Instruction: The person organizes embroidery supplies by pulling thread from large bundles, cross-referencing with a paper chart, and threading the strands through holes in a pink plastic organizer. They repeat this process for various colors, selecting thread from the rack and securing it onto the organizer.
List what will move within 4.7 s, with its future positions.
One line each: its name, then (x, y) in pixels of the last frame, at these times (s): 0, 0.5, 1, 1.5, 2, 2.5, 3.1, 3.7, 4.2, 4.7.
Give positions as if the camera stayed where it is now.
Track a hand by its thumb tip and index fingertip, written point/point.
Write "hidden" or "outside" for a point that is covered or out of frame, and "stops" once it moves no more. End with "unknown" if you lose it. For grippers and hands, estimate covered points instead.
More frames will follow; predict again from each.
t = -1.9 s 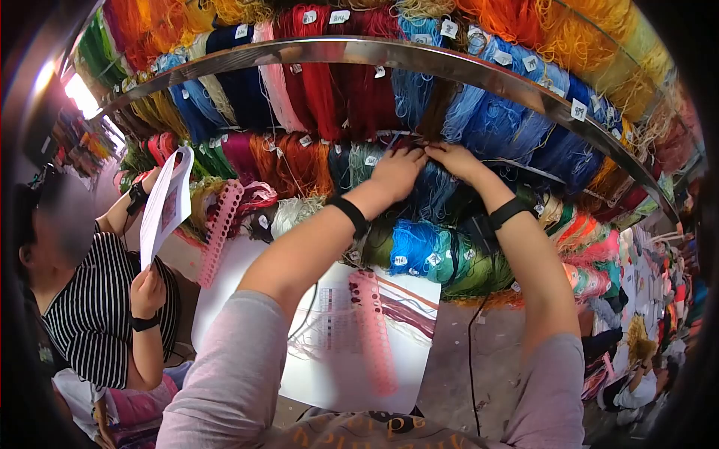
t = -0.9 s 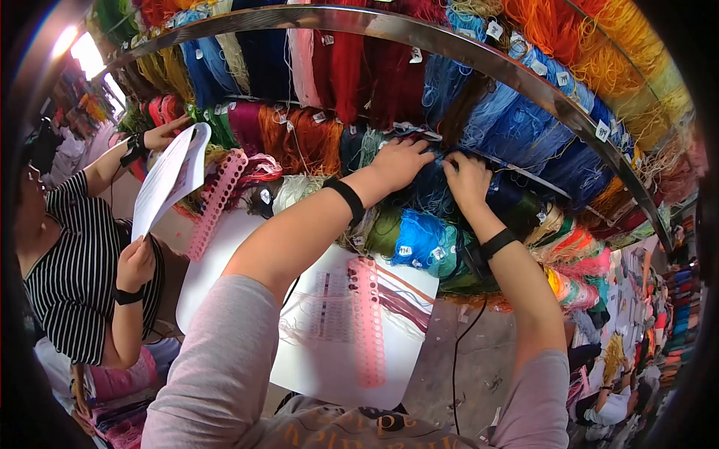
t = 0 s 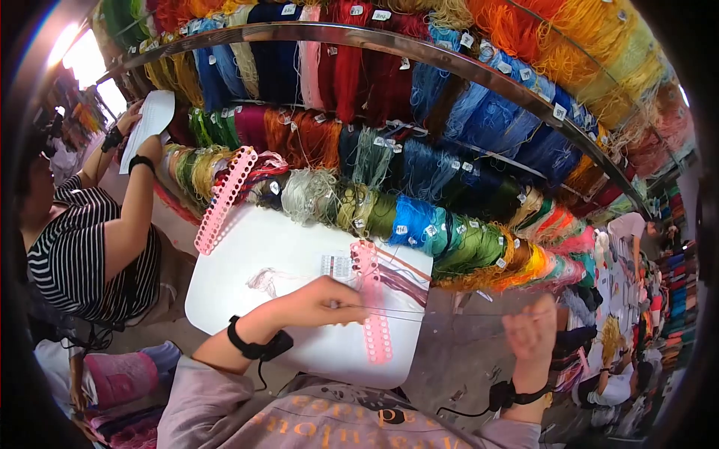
pink plastic thread organizer: (371, 301) (371, 301) (371, 301) (371, 301) (372, 303) (372, 304) (371, 305) (369, 306) (378, 304) (378, 277)
dark teal thread strand: (433, 312) (410, 349) (404, 325) (393, 298) (363, 288) (361, 281) (367, 285) (283, 284) (266, 321) (266, 321)
left hand: (364, 321)/(356, 324) (303, 345)/(303, 355) (284, 324)/(289, 335) (312, 288)/(324, 286) (356, 286)/(362, 288) (359, 281)/(362, 286) (357, 292)/(367, 278) (194, 273)/(201, 278) (216, 353)/(214, 344) (254, 433)/(248, 425)
right hand: (522, 319)/(519, 319) (580, 360)/(571, 369) (586, 338)/(585, 341) (471, 296)/(466, 294) (370, 279)/(370, 281) (369, 282)/(371, 282) (371, 285)/(369, 286) (372, 283)/(367, 283) (367, 309)/(363, 290) (355, 325)/(351, 314)

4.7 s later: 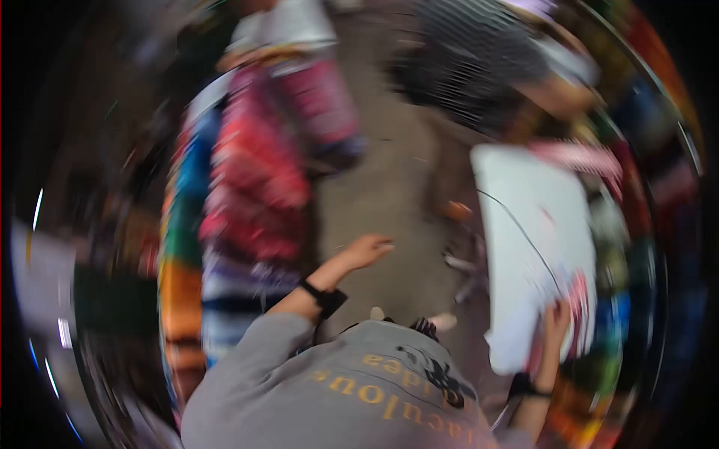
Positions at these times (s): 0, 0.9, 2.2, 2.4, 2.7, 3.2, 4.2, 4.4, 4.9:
pink plastic thread organizer: (579, 301) (579, 301) (579, 301) (579, 301) (579, 301) (551, 321) stops
navy blue thread strand: hidden hidden (376, 301) (514, 356) (568, 347) (555, 315) (562, 302) (570, 290) (562, 303)
left hand: (389, 249)/(390, 241) (247, 339)/(248, 333) (329, 286)/(334, 294) (399, 258)/(408, 261) (526, 284)/(529, 282) (564, 308)/(563, 312) (565, 300)/(562, 304) (583, 275)/(583, 278) (569, 293)/(565, 294)
right hand: (548, 307)/(555, 299) (228, 298)/(230, 295) (570, 353)/(563, 349) outside (617, 396)/(621, 391) (567, 308)/(564, 309) stops

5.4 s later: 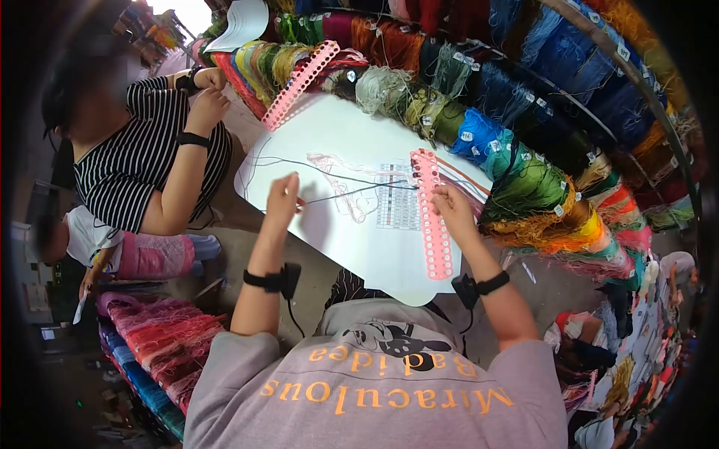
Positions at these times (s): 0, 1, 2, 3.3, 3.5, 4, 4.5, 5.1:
pink plastic thread organizer: (431, 214) (522, 207) (456, 209) (409, 220) stops
printed paper color chart: (409, 224) (418, 227) (399, 220) (387, 208) stops
navy blue thread strand: (354, 192) (391, 183) hidden hidden hidden hidden hidden hidden
left hand: (298, 177)/(303, 180) (380, 241)/(369, 254) (358, 225)/(347, 232) (358, 96)/(355, 97) (362, 96)/(359, 97) (350, 102)/(347, 102) (350, 100)/(353, 98) (358, 103)/(356, 100)
right hand: (433, 199)/(433, 195) (527, 235)/(532, 218) (457, 253)/(461, 232) (392, 248)/(399, 231) (392, 249)/(400, 230) unknown

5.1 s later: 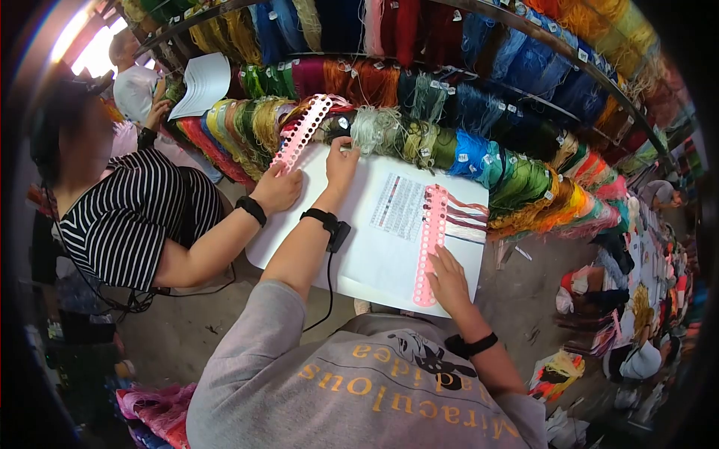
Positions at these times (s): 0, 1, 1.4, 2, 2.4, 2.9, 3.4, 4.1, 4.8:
pale gray thread strand: (356, 144) (449, 155) (528, 203) (432, 211) (490, 268) (525, 294) (549, 302) (443, 232) (441, 232)
left hand: (358, 148)/(354, 146) (357, 148)/(354, 147) (395, 200)/(399, 198) (439, 277)/(444, 270) (437, 261)/(444, 254) (391, 232)/(395, 229) (418, 228)/(419, 225) (431, 231)/(435, 230) (425, 217)/(434, 214)

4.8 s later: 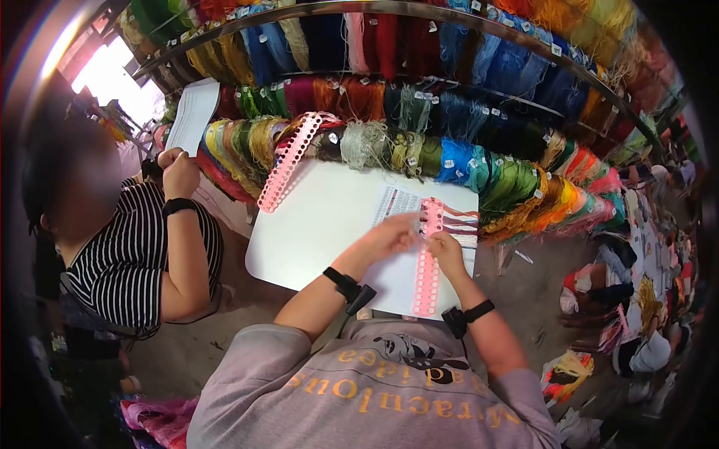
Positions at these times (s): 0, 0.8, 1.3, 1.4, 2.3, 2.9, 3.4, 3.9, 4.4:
pale gray thread strand: (418, 232) (360, 218) (351, 217) stops
gray-green thread strand: hidden hidden hidden hidden (348, 133) (370, 125) (445, 180) (502, 197) (530, 279)
left hand: (412, 224)/(422, 220) (312, 193)/(317, 201) (359, 133)/(361, 132) (345, 125)/(346, 122) (350, 130)/(350, 133) (368, 115)/(374, 102) (455, 204)/(464, 148) (450, 229)/(457, 197) (421, 231)/(427, 224)
right hand: (428, 240)/(429, 240) (425, 251)/(430, 234) (425, 251)/(430, 236) (425, 253)/(430, 237) (426, 252)/(431, 237) (426, 253)/(431, 238) (463, 204)/(459, 197) (554, 236)/(546, 241) (598, 291)/(594, 292)

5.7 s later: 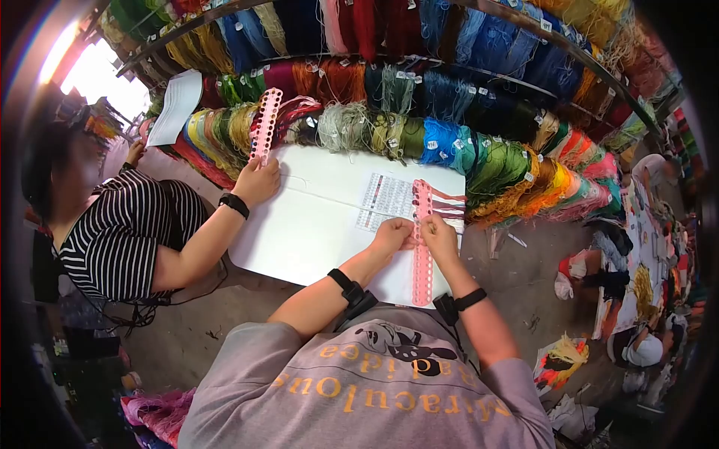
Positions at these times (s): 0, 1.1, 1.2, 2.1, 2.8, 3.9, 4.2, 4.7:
pink plastic thread organizer: (422, 244) (421, 248) (422, 246) (428, 237) (544, 253) (375, 233) (372, 232) hidden
pink plastic thread organizer: (265, 128) (265, 128) (265, 128) (265, 128) (265, 128) (240, 125) (261, 123) (261, 142)
printed paper color chart: (398, 236) (398, 236) (398, 236) (401, 241) (402, 238) (372, 236) stops
gray-green thread strand: (415, 228) (412, 230) (397, 223) (332, 215) hidden hidden hidden hidden
left hand: (411, 227)/(417, 227) (409, 238)/(412, 239) (384, 221)/(386, 224) (355, 279)/(364, 263) (353, 279)/(360, 262) (267, 157)/(246, 142) (297, 156)/(276, 139) (289, 135)/(262, 118)
right hand: (423, 224)/(423, 224) (418, 234)/(418, 230) (413, 237)/(418, 229) (424, 255)/(429, 234) (548, 274)/(555, 264) (398, 255)/(397, 243) (397, 254)/(396, 241) unknown

